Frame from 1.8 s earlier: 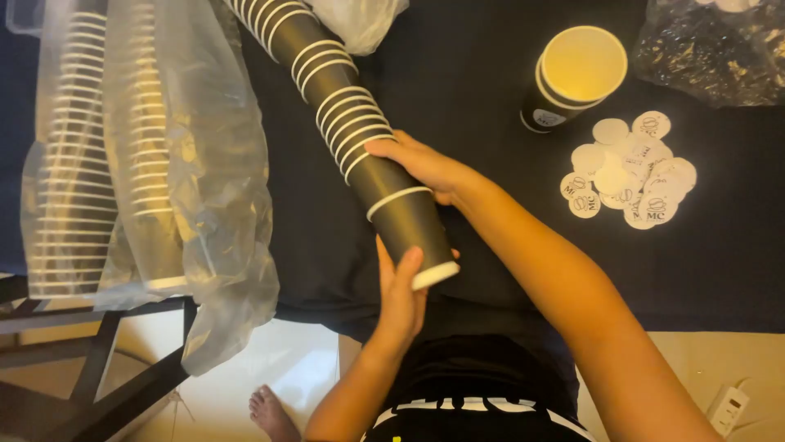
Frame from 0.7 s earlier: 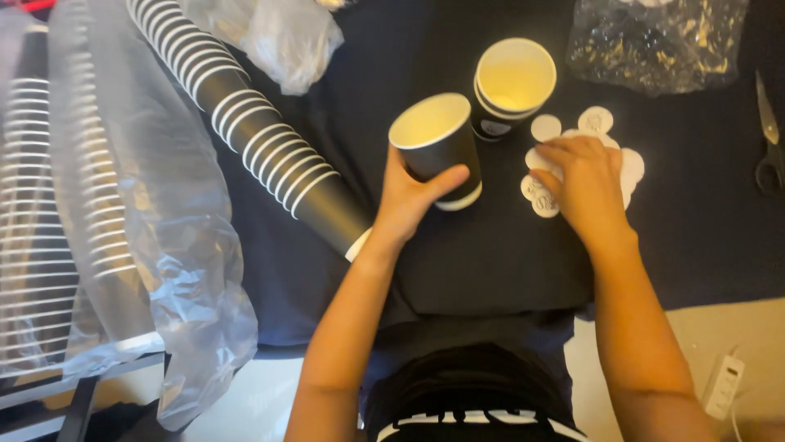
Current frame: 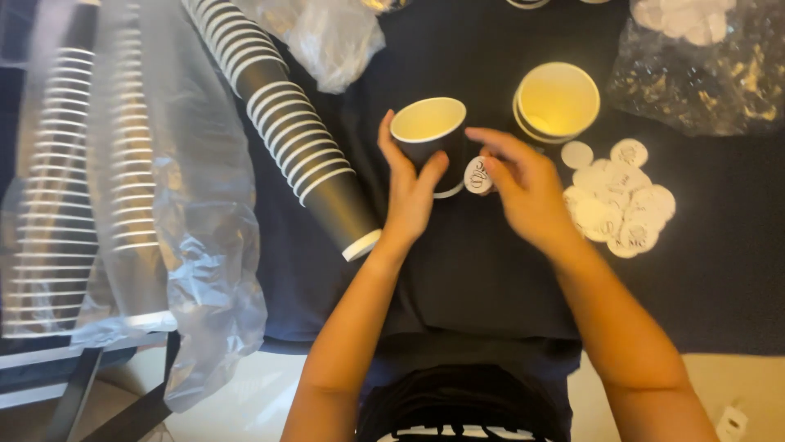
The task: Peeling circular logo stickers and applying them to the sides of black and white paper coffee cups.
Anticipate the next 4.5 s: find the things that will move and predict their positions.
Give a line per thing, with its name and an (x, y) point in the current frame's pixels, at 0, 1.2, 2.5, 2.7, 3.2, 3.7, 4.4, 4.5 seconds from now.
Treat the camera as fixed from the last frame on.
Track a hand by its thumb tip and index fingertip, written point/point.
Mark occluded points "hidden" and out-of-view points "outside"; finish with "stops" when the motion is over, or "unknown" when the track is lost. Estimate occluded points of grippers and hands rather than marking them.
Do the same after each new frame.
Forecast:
black paper cup: (433, 144) (461, 134) stops
round logo sticker: (478, 176) (491, 151) (469, 164) stops
left hand: (446, 152)/(392, 113) (469, 203)/(417, 106) (468, 182)/(470, 179) stops
right hand: (488, 159)/(470, 130) (508, 153)/(511, 146) (476, 183)/(477, 172) (474, 183)/(477, 173) (476, 184)/(482, 177) (477, 183)/(481, 177) stops

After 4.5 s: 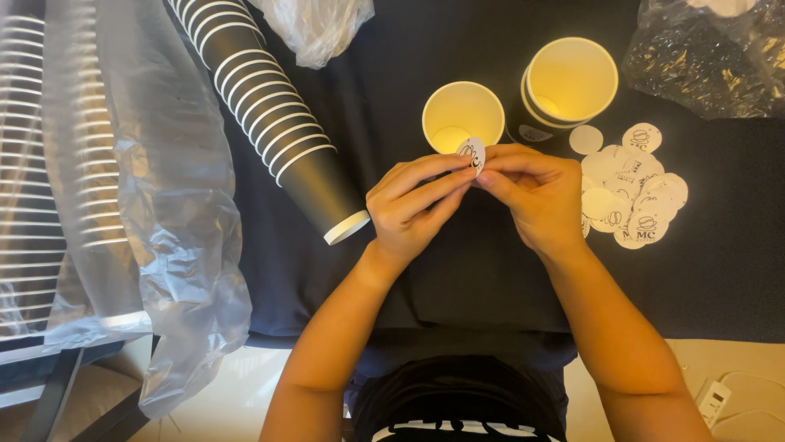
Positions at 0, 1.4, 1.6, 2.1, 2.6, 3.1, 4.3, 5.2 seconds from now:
round logo sticker: (472, 153) (470, 154) (470, 154) (475, 156) (483, 167) (479, 160) (473, 156) (474, 152)

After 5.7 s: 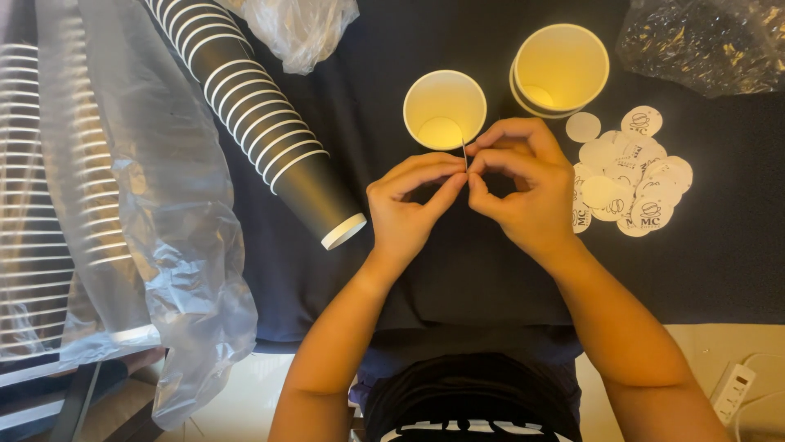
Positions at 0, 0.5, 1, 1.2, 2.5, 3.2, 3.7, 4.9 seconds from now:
left hand: (467, 174)/(463, 165) (460, 173)/(458, 165) (459, 177)/(457, 167) (458, 177)/(456, 167) (456, 171)/(456, 166) (456, 172)/(455, 167) (452, 169)/(450, 170) (459, 171)/(456, 175)
right hand: (468, 171)/(475, 169) (460, 171)/(466, 173) (462, 176)/(465, 175) (461, 177)/(466, 175) (458, 179)/(464, 170) (456, 181)/(462, 172) (454, 179)/(460, 173) (463, 173)/(462, 166)

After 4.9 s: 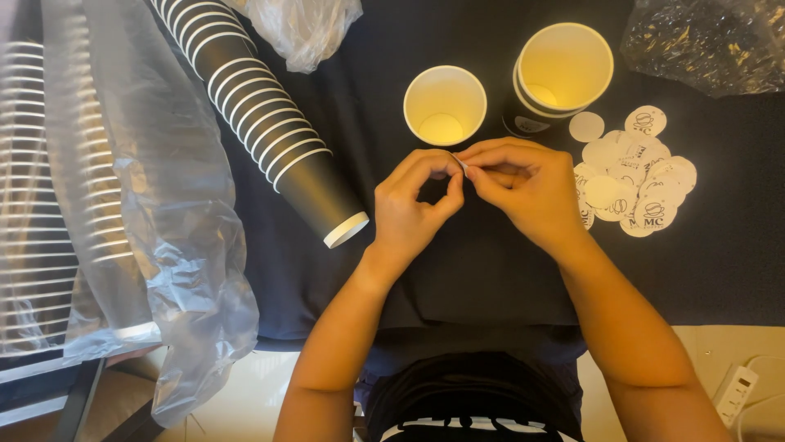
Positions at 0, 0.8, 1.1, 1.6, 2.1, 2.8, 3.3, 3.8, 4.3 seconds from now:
black paper cup: (444, 108) (444, 108) (444, 108) (444, 108) (444, 108) (431, 122) (431, 163) (414, 145) (431, 131)
round logo sticker: (459, 162) (472, 167) (483, 176) (495, 189) (478, 205) (475, 182) (497, 152) (505, 134) (531, 139)
round white sticker backing: hidden (552, 155) (628, 180) stops
left hand: (461, 170)/(458, 174) (458, 177)/(453, 180) (466, 184)/(460, 190) (481, 202)/(481, 205) (471, 152)/(382, 81) (396, 113)/(446, 107) (388, 142)/(478, 121) (351, 149)/(462, 116) (408, 155)/(435, 116)
right hand: (465, 172)/(464, 165) (581, 148)/(585, 144) (646, 193)/(647, 178) (498, 188)/(498, 177) (488, 205)/(466, 156) (487, 175)/(481, 170) (511, 156)/(553, 107) (520, 148)/(527, 130) (549, 138)/(546, 143)

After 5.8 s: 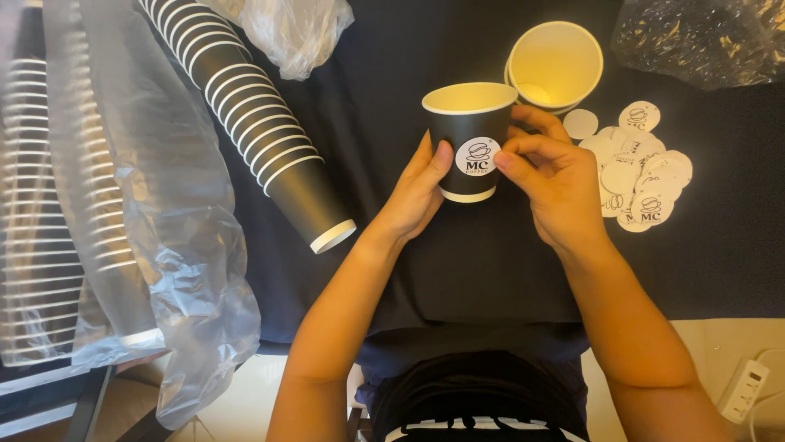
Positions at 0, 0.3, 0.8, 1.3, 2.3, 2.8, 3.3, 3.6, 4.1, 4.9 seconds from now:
black paper cup: (469, 140) (469, 141) (452, 133) (446, 124) (588, 35) (537, 42) stops
round logo sticker: (477, 156) (478, 157) (454, 151) (460, 139) (568, 83) hidden hidden hidden hidden hidden
short stack of black paper cups: (277, 155) (277, 155) (277, 155) (277, 155) (277, 155) (277, 163) (298, 170) (302, 196) (280, 103) (295, 149)
left hand: (451, 144)/(455, 106) (453, 146)/(455, 107) (425, 140)/(446, 109) (427, 138)/(438, 97) (430, 140)/(430, 105) (326, 191)/(256, 182) (332, 213)/(313, 187) (323, 196)/(295, 181) (323, 120)/(249, 77) (335, 140)/(257, 110)
right hand: (497, 156)/(503, 160) (494, 155)/(502, 158) (444, 196)/(466, 124) (437, 184)/(450, 126) (548, 77)/outside (498, 105)/(601, 11) (315, 257)/(331, 142) (352, 293)/(343, 175) (348, 209)/(361, 132) (339, 70)/outside

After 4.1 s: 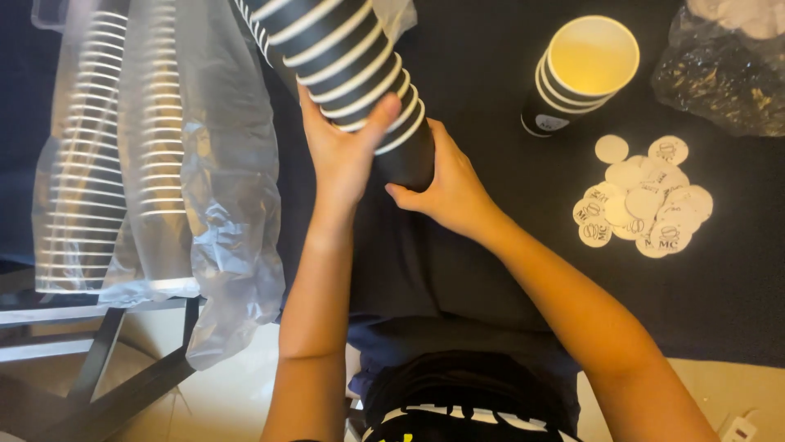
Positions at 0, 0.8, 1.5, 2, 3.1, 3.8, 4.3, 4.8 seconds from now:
short stack of black paper cups: (353, 80) (353, 126) (337, 84) stops
two nested black paper cups: hidden (403, 50) (473, 122) (478, 99) (482, 92) stops
round logo sticker: (667, 151) (667, 151) (667, 151) (685, 142) (522, 148) (515, 137) stops
left hand: (394, 99)/(332, 52) (389, 124)/(323, 86) (490, 133)/(457, 95) (496, 145)/(455, 66) (518, 155)/(523, 146) (523, 150)/(525, 142) (522, 154)/(523, 146) (523, 155)/(524, 148)
right hand: (392, 190)/(415, 120) (434, 50)/outside (573, 187)/(581, 172) (684, 141)/(691, 140) (514, 157)/(513, 136) (519, 155)/(518, 149) (519, 158)/(518, 151) (520, 162)/(522, 151)

